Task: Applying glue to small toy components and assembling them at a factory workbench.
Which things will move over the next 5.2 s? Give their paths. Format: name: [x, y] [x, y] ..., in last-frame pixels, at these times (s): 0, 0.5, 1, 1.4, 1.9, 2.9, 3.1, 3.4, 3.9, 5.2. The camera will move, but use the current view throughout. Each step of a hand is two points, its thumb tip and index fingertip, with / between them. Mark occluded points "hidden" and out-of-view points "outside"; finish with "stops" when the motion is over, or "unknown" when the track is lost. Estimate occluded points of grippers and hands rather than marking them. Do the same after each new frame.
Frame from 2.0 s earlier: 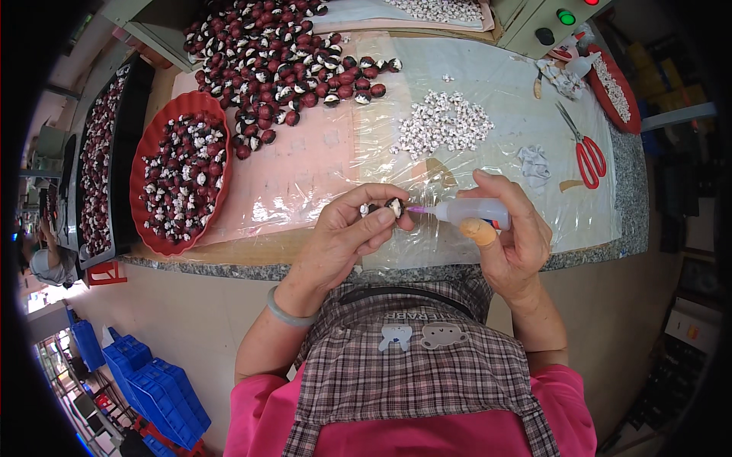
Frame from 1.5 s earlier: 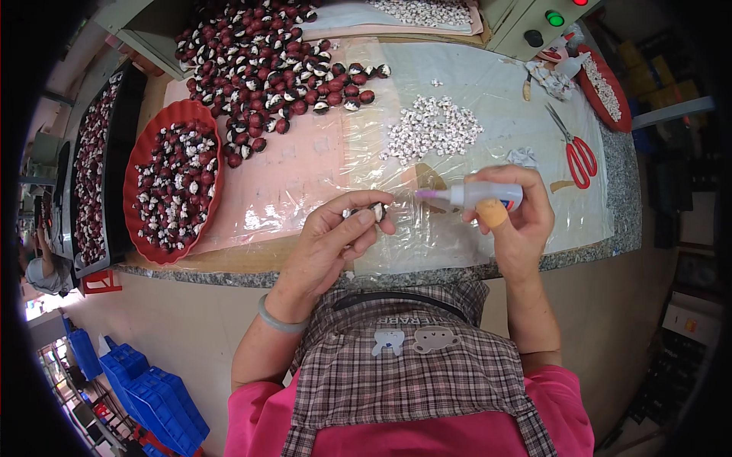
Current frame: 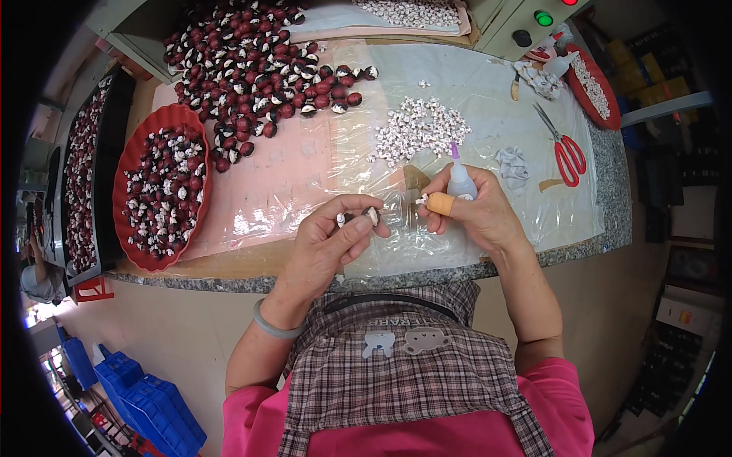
glue bottle with purple nozzle: [460, 181] [463, 191] [453, 200] [441, 217] [432, 226] [438, 226] [453, 221] [451, 223] [451, 224] [458, 213]
maroon, black and white toy body: [371, 216] [374, 215] [376, 216] [383, 220] [384, 223] [349, 210] [201, 174] hidden hidden hidden
assembled maroon and white toy: [343, 218] [348, 219] [349, 219] [357, 224] [359, 228] [327, 222] [192, 185] hidden hidden hidden
small white toy piece: [421, 200] [418, 201] [409, 211] [398, 221] [393, 223] [362, 211] [210, 170] hidden hidden hidden
left hand: [367, 216]/[379, 202] [372, 216]/[382, 201] [372, 216]/[387, 204] [381, 224]/[391, 207] [381, 228]/[389, 215] [345, 215]/[348, 201] [210, 178]/[206, 162] [212, 162]/[220, 127] [223, 141]/[237, 105] [306, 194]/[310, 177]
right hand: [431, 197]/[428, 193] [430, 200]/[425, 193] [421, 210]/[414, 200] [407, 226]/[409, 215] [406, 229]/[411, 219] [400, 232]/[399, 208] [417, 227]/[416, 205] [418, 229]/[418, 212] [421, 230]/[422, 212] [431, 226]/[434, 195]

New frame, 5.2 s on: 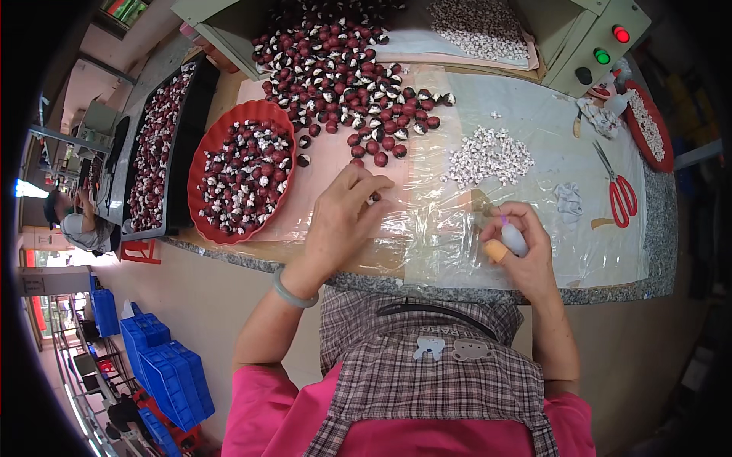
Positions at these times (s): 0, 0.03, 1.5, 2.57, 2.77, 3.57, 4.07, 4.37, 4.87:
glue bottle with purple nozzle: [512, 238] [511, 237] [502, 246] [546, 201] [533, 190] [512, 199] [505, 234] [495, 239] [485, 258]
maroon, black and white toy body: [374, 198] [375, 201] [431, 240] [426, 237] [427, 238] [428, 237] [436, 238] [440, 242] [441, 247]
small white toy piece: hidden hidden hidden hidden hidden hidden [461, 238] [451, 241] [447, 246]
left hand: [379, 202]/[385, 187] [385, 207]/[390, 191] [426, 242]/[435, 226] [418, 237]/[430, 221] [418, 237]/[430, 221] [422, 240]/[435, 222] [433, 245]/[442, 224] [438, 252]/[446, 229] [438, 253]/[446, 233]
right hand: [487, 246]/[493, 218] [489, 244]/[498, 215] [501, 251]/[512, 211] [526, 202]/[533, 185] [518, 189]/[521, 177] [505, 206]/[505, 188] [472, 242]/[471, 232] [460, 245]/[463, 239] [450, 254]/[458, 247]

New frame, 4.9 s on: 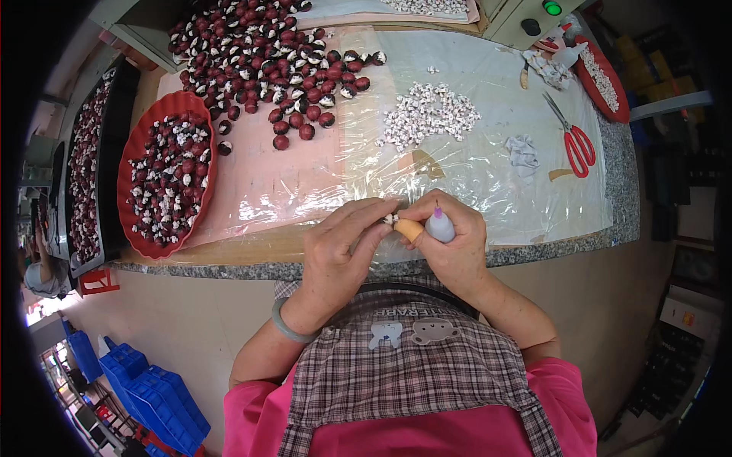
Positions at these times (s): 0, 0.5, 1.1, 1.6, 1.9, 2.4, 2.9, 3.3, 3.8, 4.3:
glue bottle with purple nozzle: [439, 225] [448, 211] [459, 206] [455, 198] [466, 189] [462, 205] [454, 208] [453, 209] [499, 154] [481, 144]
maroon, black and white toy body: [388, 219] [324, 190] [261, 164] hidden hidden hidden hidden hidden hidden hidden
maroon, black and white toy body: [280, 142] [280, 142] [284, 150] [353, 196] [366, 203] [371, 209] [374, 211] [375, 212] [365, 209] [364, 204]
small white toy piece: [395, 218] [335, 199] hidden hidden hidden hidden hidden hidden hidden hidden
left hand: [386, 227]/[391, 203] [330, 199]/[334, 174] [286, 149]/[279, 135] [341, 201]/[358, 177] [357, 202]/[366, 181] [367, 211]/[375, 191] [369, 214]/[379, 193] [370, 214]/[380, 195] [357, 212]/[372, 189] [357, 211]/[371, 187]
right hand: [400, 225]/[407, 217] [410, 217]/[406, 191] [422, 213]/[428, 187] [440, 210]/[442, 180] [453, 202]/[470, 157] [459, 214]/[471, 159] [451, 214]/[463, 163] [441, 224]/[459, 169] [492, 164]/[498, 136] [469, 145]/[475, 130]

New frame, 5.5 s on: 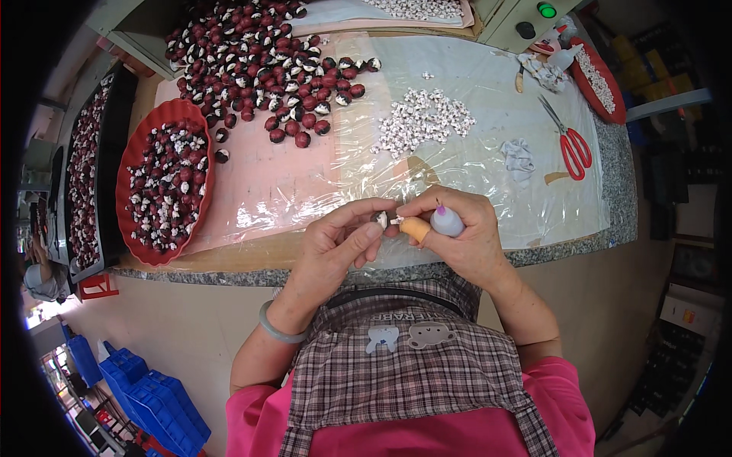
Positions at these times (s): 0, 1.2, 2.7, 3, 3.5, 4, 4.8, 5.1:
glue bottle with purple nozzle: [446, 221] [453, 221] [467, 194] [466, 202] [456, 211] [453, 211] [443, 152] [436, 158]
maroon, black and white toy body: [381, 219] [282, 155] hidden [347, 208] [349, 209] [351, 209] [342, 209] [343, 207]
maroon, black and white toy body: [302, 139] [301, 140] [371, 203] [372, 205] [373, 208] [374, 208] [369, 208] [367, 207]
left hand: [378, 226]/[390, 204] [299, 155]/[296, 142] [360, 202]/[378, 186] [366, 208]/[380, 189] [370, 210]/[382, 192] [370, 210]/[382, 192] [361, 208]/[378, 190] [360, 207]/[377, 191]
right hand: [406, 227]/[407, 214] [414, 225]/[414, 204] [448, 208]/[465, 162] [460, 210]/[474, 158] [450, 216]/[465, 165] [444, 219]/[461, 170] [430, 153]/[434, 139] [426, 163]/[429, 148]

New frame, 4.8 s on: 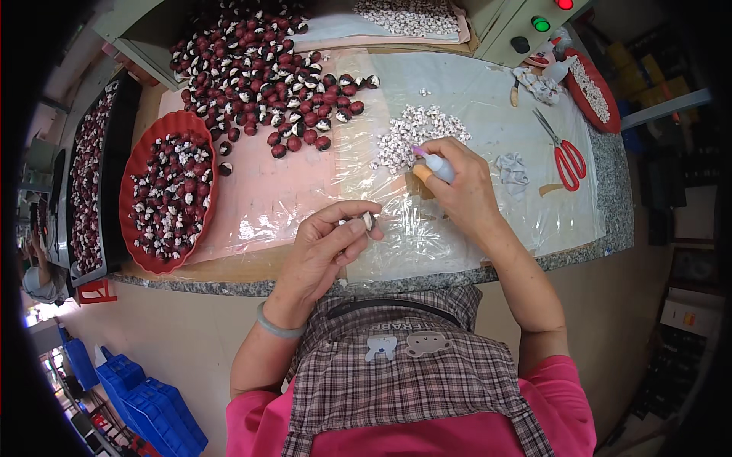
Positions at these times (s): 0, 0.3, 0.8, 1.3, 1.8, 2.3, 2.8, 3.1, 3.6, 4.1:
glue bottle with purple nozzle: [438, 167] [431, 173] [439, 186] [433, 189] [448, 211] [439, 226] [434, 242] [434, 228] [457, 222] [460, 227]
maroon, black and white toy body: [341, 223] [342, 221] [341, 222] [347, 224] [352, 226] [359, 229] [367, 238] [350, 225] hidden hidden
maroon, black and white toy body: [367, 222] [365, 221] [365, 219] [366, 218] [375, 225] [382, 228] [382, 231] [371, 226] hidden hidden
maroon, black and white toy body: [225, 169] [225, 169] [225, 169] [225, 169] [225, 169] [225, 169] [225, 169] [225, 169] [225, 169] [223, 150]
small white toy piece: hidden hidden hidden hidden [405, 217] [394, 228] [388, 231] [380, 223] hidden hidden
left hand: [360, 222]/[375, 204] [358, 221]/[375, 206] [358, 220]/[375, 205] [358, 218]/[376, 203] [370, 226]/[385, 207] [378, 232]/[386, 213] [384, 238]/[386, 219] [360, 225]/[376, 216] [196, 180]/[196, 154] [223, 176]/[233, 163]
right hand: [426, 168]/[429, 154] [422, 178]/[425, 163] [435, 191]/[427, 177] [426, 196]/[423, 179] [419, 223]/[411, 205] [403, 234]/[407, 222] [393, 241]/[401, 232] [394, 234]/[392, 212] [425, 225]/[422, 214] [424, 233]/[422, 219]

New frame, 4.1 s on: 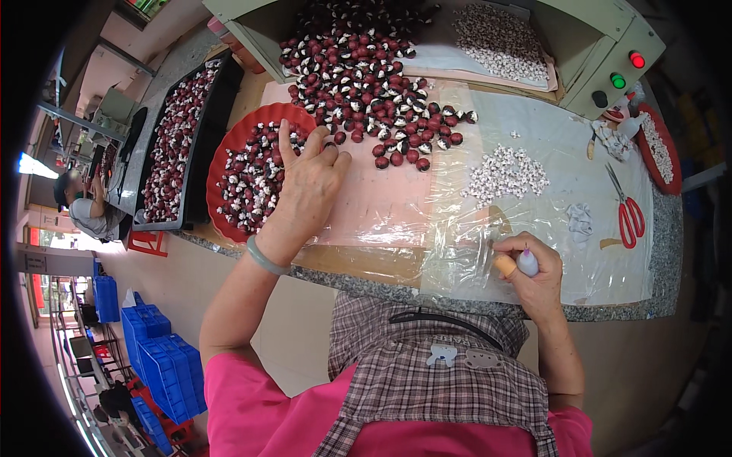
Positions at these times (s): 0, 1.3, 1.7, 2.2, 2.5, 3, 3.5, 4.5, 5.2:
glue bottle with purple nozzle: [527, 262] [524, 257] [520, 257] [533, 243] [527, 224] [482, 212] [517, 231] [493, 264] [512, 258]
maroon, black and white toy body: [331, 149] [451, 250] [453, 251] [444, 246] [431, 242] [432, 239] [443, 241] [452, 254] hidden
small white toy piece: hidden hidden hidden hidden hidden hidden [480, 238] [458, 254] hidden
left hand: [327, 171]/[339, 162] [450, 254]/[458, 237] [450, 255]/[460, 238] [440, 249]/[450, 232] [427, 246]/[436, 229] [428, 243]/[439, 223] [440, 249]/[450, 228] [451, 261]/[462, 241] [378, 167]/[376, 152]
right hand: [497, 261]/[497, 248] [521, 260]/[536, 219] [513, 262]/[530, 220] [525, 249]/[537, 226] [509, 228]/[517, 217] [481, 221]/[483, 204] [486, 240]/[483, 232] [463, 259]/[468, 255] [482, 259]/[481, 242]

